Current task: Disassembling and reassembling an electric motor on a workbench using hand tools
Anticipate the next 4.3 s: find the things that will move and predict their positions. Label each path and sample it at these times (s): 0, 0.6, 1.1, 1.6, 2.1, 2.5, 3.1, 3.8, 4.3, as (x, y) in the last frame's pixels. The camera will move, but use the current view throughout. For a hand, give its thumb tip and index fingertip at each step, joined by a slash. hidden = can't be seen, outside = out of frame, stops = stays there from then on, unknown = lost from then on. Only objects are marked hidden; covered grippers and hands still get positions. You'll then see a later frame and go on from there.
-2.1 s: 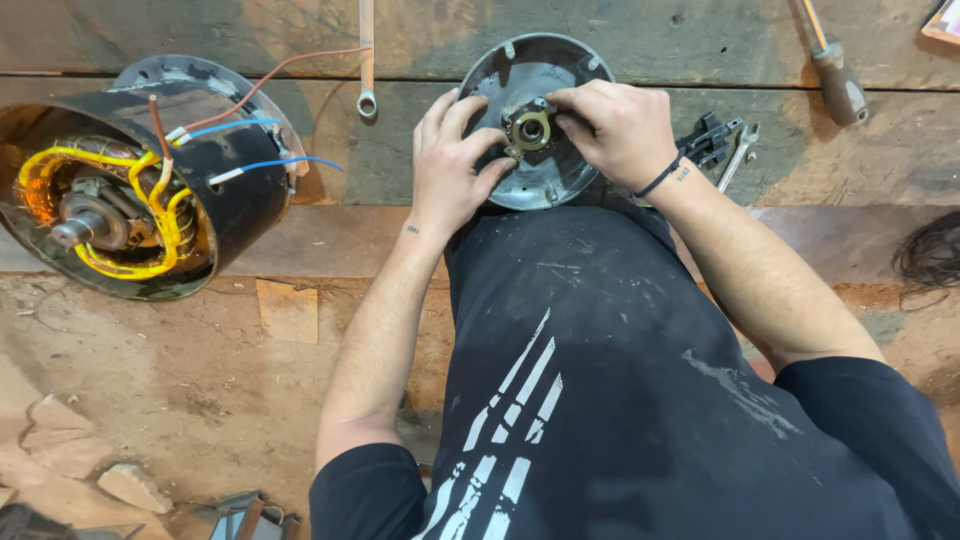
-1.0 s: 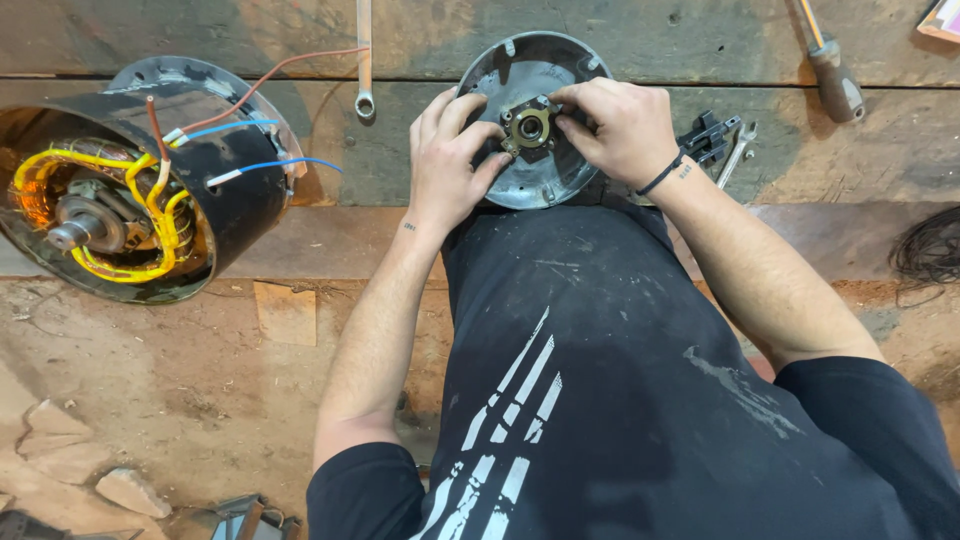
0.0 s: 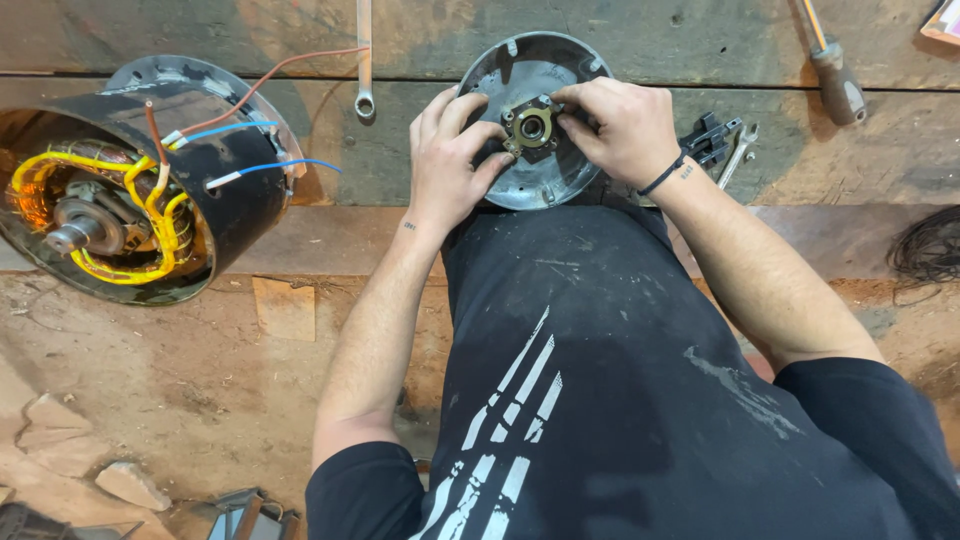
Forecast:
left hand: (510, 159)/(499, 138) (511, 159)/(500, 141) (511, 159)/(499, 141) (511, 159)/(499, 141) (510, 159)/(499, 141) (510, 159)/(499, 141) (510, 156)/(502, 135) (518, 156)/(505, 134) (576, 145)/(563, 128)
right hand: (566, 114)/(556, 98) (568, 115)/(560, 100) (567, 116)/(559, 101) (566, 115)/(558, 100) (565, 114)/(559, 100) (564, 116)/(559, 101) (570, 119)/(561, 98) (807, 111)/(813, 88) (763, 168)/(769, 151)

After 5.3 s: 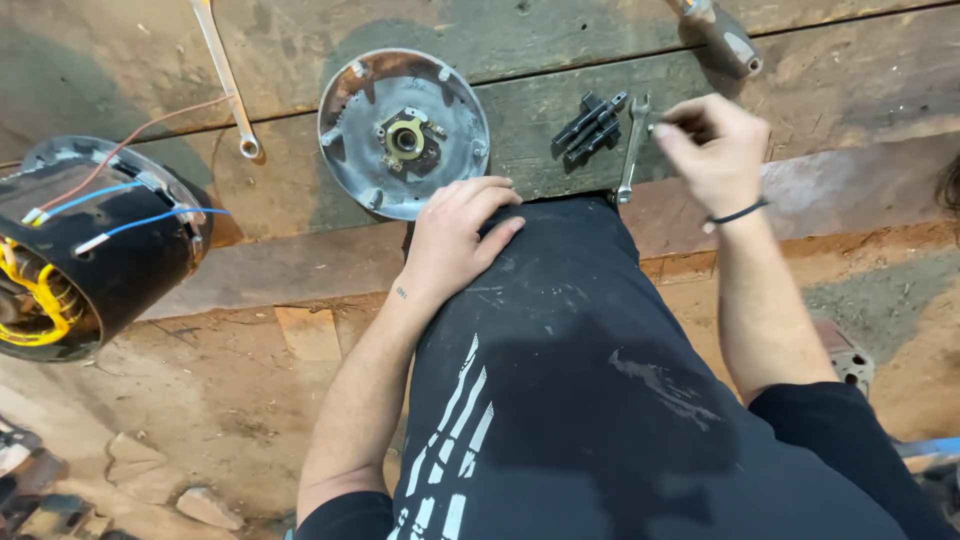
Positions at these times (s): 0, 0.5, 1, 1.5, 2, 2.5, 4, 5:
small metal screw: hidden hidden (515, 199) (464, 228) (456, 234) (465, 283) (438, 250) (382, 212)
left hand: (520, 220)/(515, 204) (530, 228)/(527, 213) (507, 199)/(519, 187) (458, 228)/(471, 212) (448, 238)/(462, 226) (461, 285)/(468, 275) (440, 258)/(434, 251) (380, 233)/(381, 215)
right hand: (661, 123)/(665, 118) (657, 129)/(655, 127) (522, 214)/(520, 205) (466, 237)/(472, 229) (460, 236)/(460, 228) (467, 279)/(466, 273) (440, 253)/(443, 251) (388, 217)/(381, 211)

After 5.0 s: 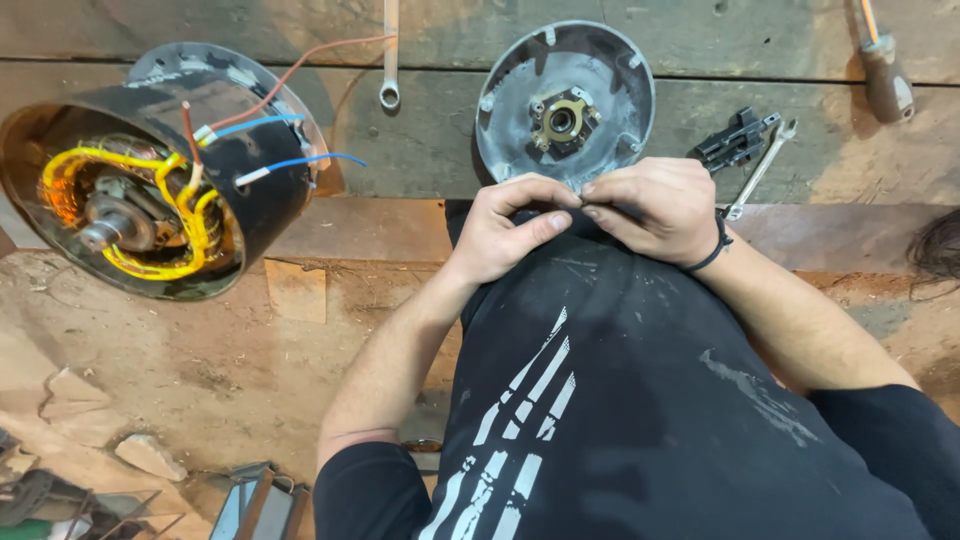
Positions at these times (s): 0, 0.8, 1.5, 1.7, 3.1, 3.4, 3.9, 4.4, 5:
brass ring switch plate: (562, 121) (469, 114) (446, 123) stops
small metal screw: (581, 198) (579, 161) (578, 135) (579, 134) (587, 136) stops
left hand: (571, 219)/(575, 200) (490, 133)/(470, 69) (460, 134)/(428, 96) stops
right hand: (588, 204)/(582, 197) (623, 178)/(621, 166) (589, 143)/(584, 134) (587, 140)/(584, 131) (592, 135)/(600, 132) (589, 134)/(620, 142) (573, 137)/(618, 144) (577, 134)/(618, 143) (580, 139)/(616, 134)

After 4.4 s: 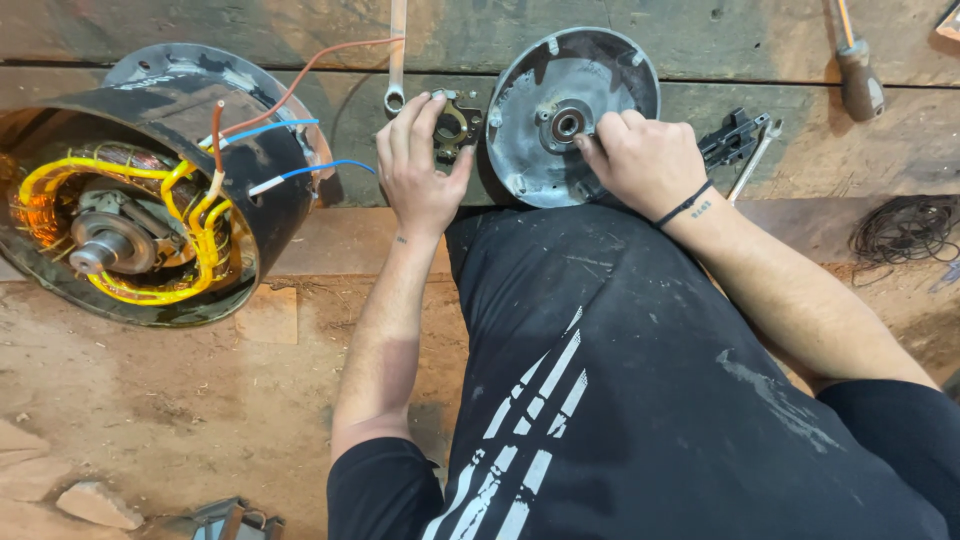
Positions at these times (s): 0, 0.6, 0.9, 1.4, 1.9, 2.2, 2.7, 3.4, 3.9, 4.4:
small metal screw: (590, 137) (590, 134) (591, 132) (593, 137) (591, 135) (551, 118) (541, 116) hidden hidden (542, 118)
right hand: (579, 138)/(620, 145) (582, 143)/(618, 136) (579, 160)/(609, 127) (581, 148)/(620, 134) (595, 139)/(602, 132) (562, 125)/(566, 116) (554, 123)/(557, 117) (556, 124)/(551, 113) (545, 128)/(558, 108) (546, 128)/(550, 105)

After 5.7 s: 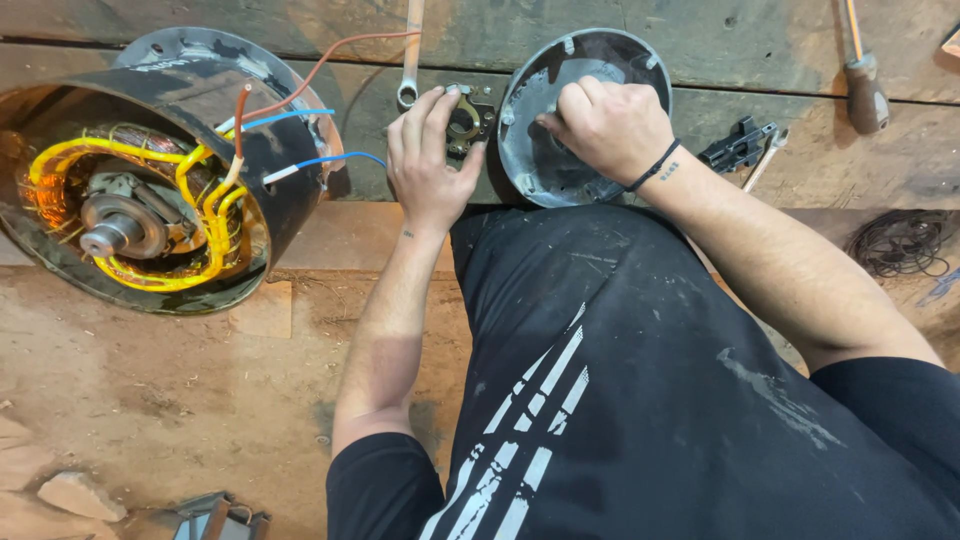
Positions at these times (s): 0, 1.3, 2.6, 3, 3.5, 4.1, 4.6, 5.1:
small metal screw: hidden hidden hidden (551, 116) (603, 146) (597, 141) (597, 138) hidden
right hand: (540, 111)/(584, 118) (550, 125)/(581, 114) (554, 133)/(567, 105) (558, 123)/(563, 122) (606, 149)/(615, 147) (592, 142)/(609, 144) (599, 137)/(605, 138) (616, 125)/(627, 147)

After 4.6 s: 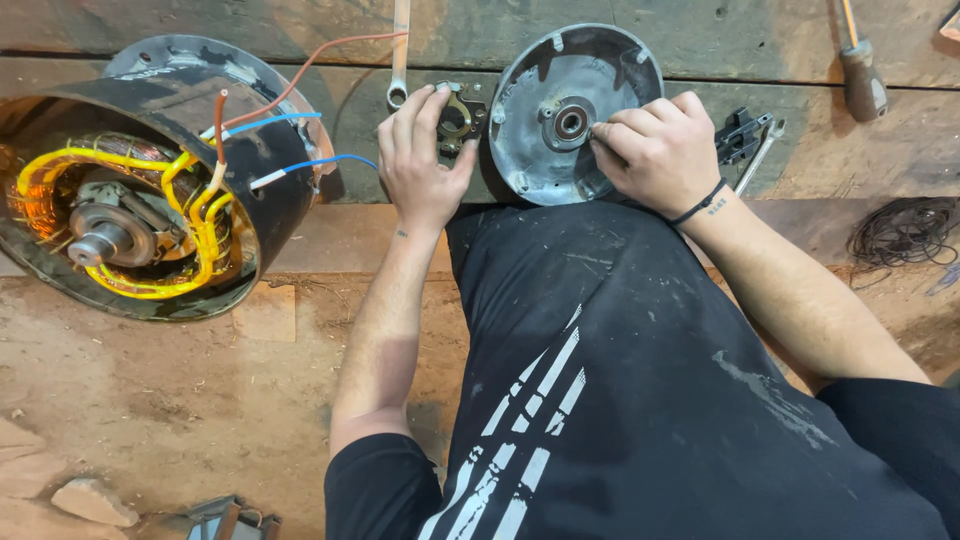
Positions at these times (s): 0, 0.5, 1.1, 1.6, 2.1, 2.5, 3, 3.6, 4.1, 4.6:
right hand: (593, 132)/(598, 133) (609, 119)/(621, 141) (594, 122)/(620, 141) (587, 124)/(616, 141) (576, 119)/(613, 134) (594, 127)/(619, 137) (587, 129)/(619, 142) (594, 129)/(608, 130) (575, 125)/(612, 137) (580, 134)/(612, 131)

